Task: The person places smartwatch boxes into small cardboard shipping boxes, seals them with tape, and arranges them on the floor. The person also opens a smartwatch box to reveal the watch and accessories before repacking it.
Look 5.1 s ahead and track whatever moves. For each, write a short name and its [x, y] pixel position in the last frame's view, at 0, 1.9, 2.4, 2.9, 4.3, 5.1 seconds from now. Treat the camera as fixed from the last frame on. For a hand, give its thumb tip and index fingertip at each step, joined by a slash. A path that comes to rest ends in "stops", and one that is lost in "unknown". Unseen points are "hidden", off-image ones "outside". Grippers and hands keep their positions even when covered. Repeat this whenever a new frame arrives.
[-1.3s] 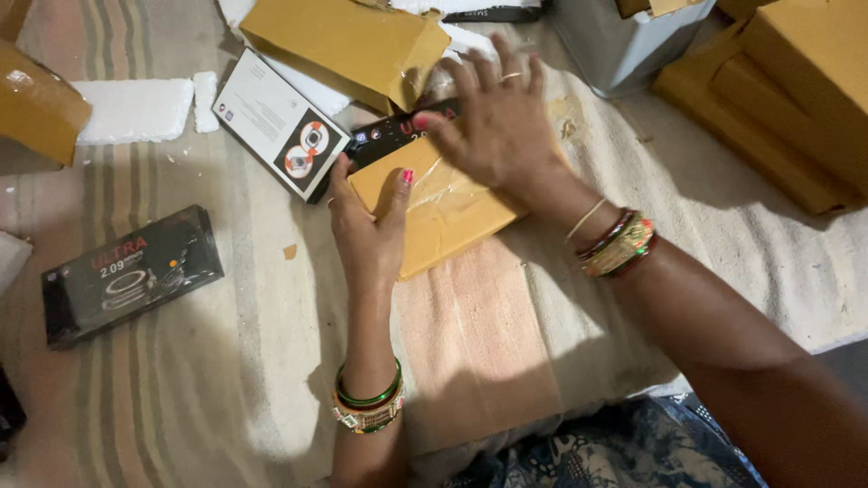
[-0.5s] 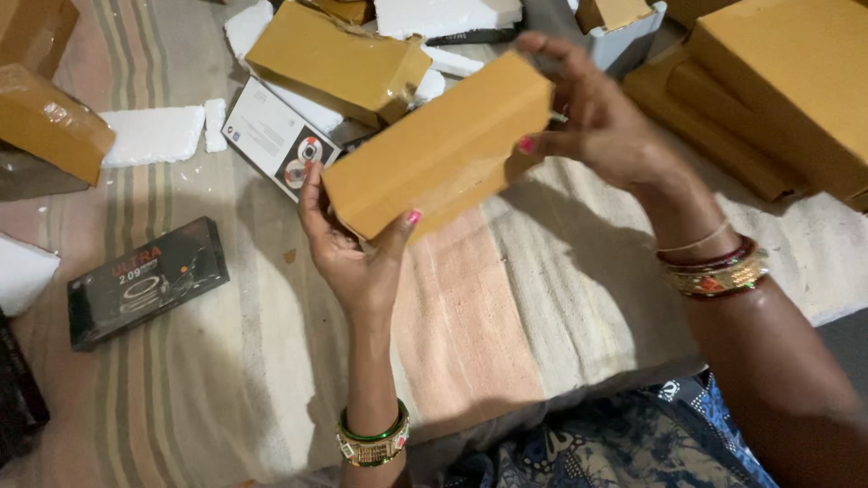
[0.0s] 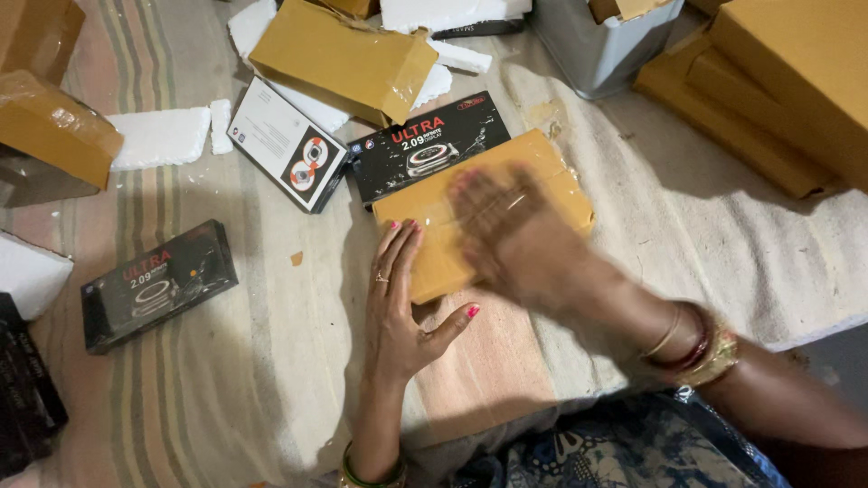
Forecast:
black ULTRA smartwatch box lid: [429, 146] [429, 146] [380, 160] [409, 98] [426, 70] [464, 69]
white smartwatch box tray: hidden hidden hidden hidden [406, 167] [345, 150]
orange strap half with holes: hidden hidden hidden hidden [381, 165] [482, 126]
orange strap half with buckle: hidden hidden hidden hidden [395, 182] [497, 120]
white charging cable with puck: hidden hidden hidden hidden [421, 147] [465, 150]
smartwatch body: hidden hidden hidden hidden [456, 190] [478, 183]
left hand: [473, 305]/[415, 231] [645, 145]/[640, 114] [332, 136]/[326, 124] [381, 137]/[345, 112] [328, 150]/[374, 116] [343, 137]/[354, 98]

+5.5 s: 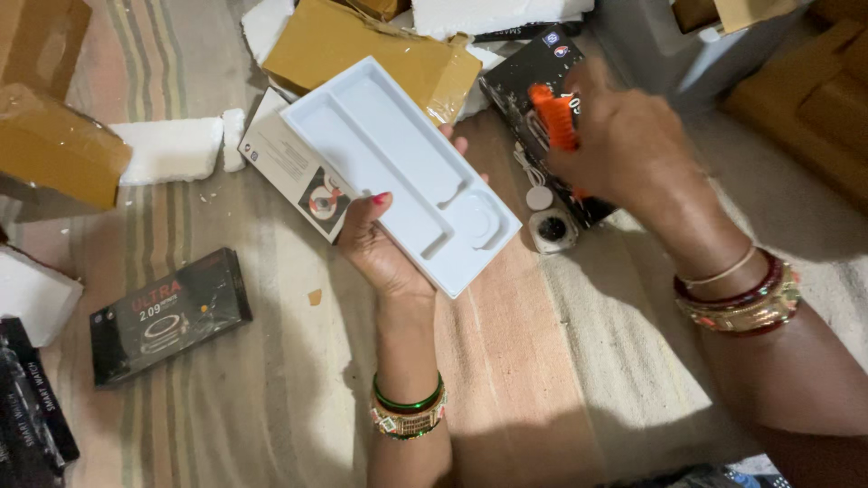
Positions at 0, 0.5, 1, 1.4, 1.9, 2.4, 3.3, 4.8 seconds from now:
white smartwatch box tray: [400, 174] [466, 183] [447, 176] [424, 175] [443, 175] [341, 183] [460, 185] [419, 179]
orange strap half with holes: [553, 119] [472, 129] [422, 184] [401, 185] [419, 172] [314, 206] [430, 186] [393, 189]
orange strap half with buckle: [569, 132] [565, 119] [560, 105] [552, 119] [447, 199] [334, 210] [448, 205] [411, 203]
white charging cable with puck: [533, 179] [533, 179] [533, 179] [533, 179] [532, 177] [532, 175] [459, 151] [448, 152]
smartwatch body: [552, 230] [552, 230] [552, 230] [552, 230] [552, 230] [552, 230] hidden [615, 70]
left hand: [386, 200]/[408, 122] [394, 176]/[434, 129] [369, 180]/[418, 121] [349, 181]/[404, 117] [378, 175]/[426, 131] [258, 208]/[305, 123] [378, 171]/[420, 132] [339, 176]/[391, 114]
right hand: [563, 155]/[584, 94] [490, 145]/[493, 111] [520, 121]/[538, 94] [556, 144]/[555, 98] [454, 205]/[459, 181] [524, 154]/[524, 144] [473, 164]/[480, 157] outside/[589, 56]

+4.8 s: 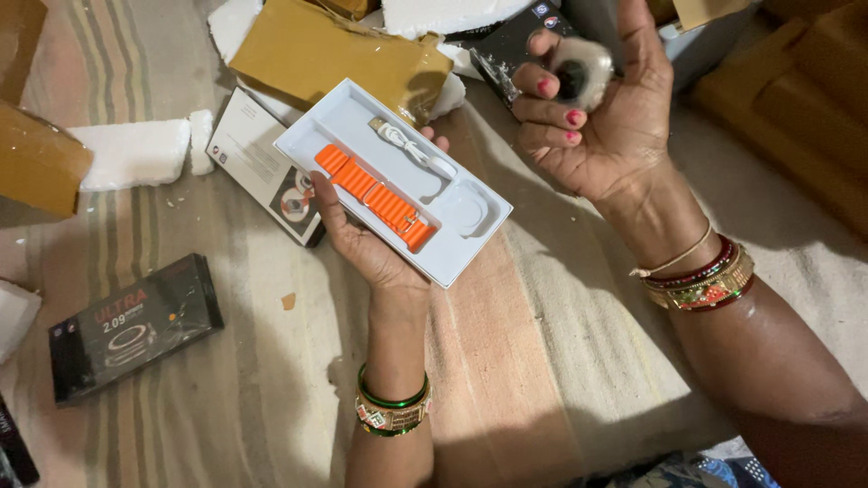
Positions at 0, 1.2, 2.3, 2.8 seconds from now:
black ULTRA smartwatch box lid: [532, 61] [532, 61] [532, 61] [494, 114]
white smartwatch box tray: [393, 182] [355, 192] [380, 193] [383, 197]
orange strap half with holes: [366, 192] [334, 208] [355, 203] [359, 205]
orange strap half with buckle: [385, 206] [354, 218] [374, 216] [378, 217]
white charging cable with puck: [420, 155] [371, 158] [396, 171] [400, 175]
smartwatch body: [579, 75] [419, 206] [436, 231] [439, 232]
left hand: [310, 178]/[364, 117] [287, 208]/[330, 135] [309, 194]/[363, 136] [315, 198]/[363, 147]
right hand: outside/[555, 61] [450, 194]/[451, 181] [500, 150]/[521, 83] [493, 181]/[526, 65]

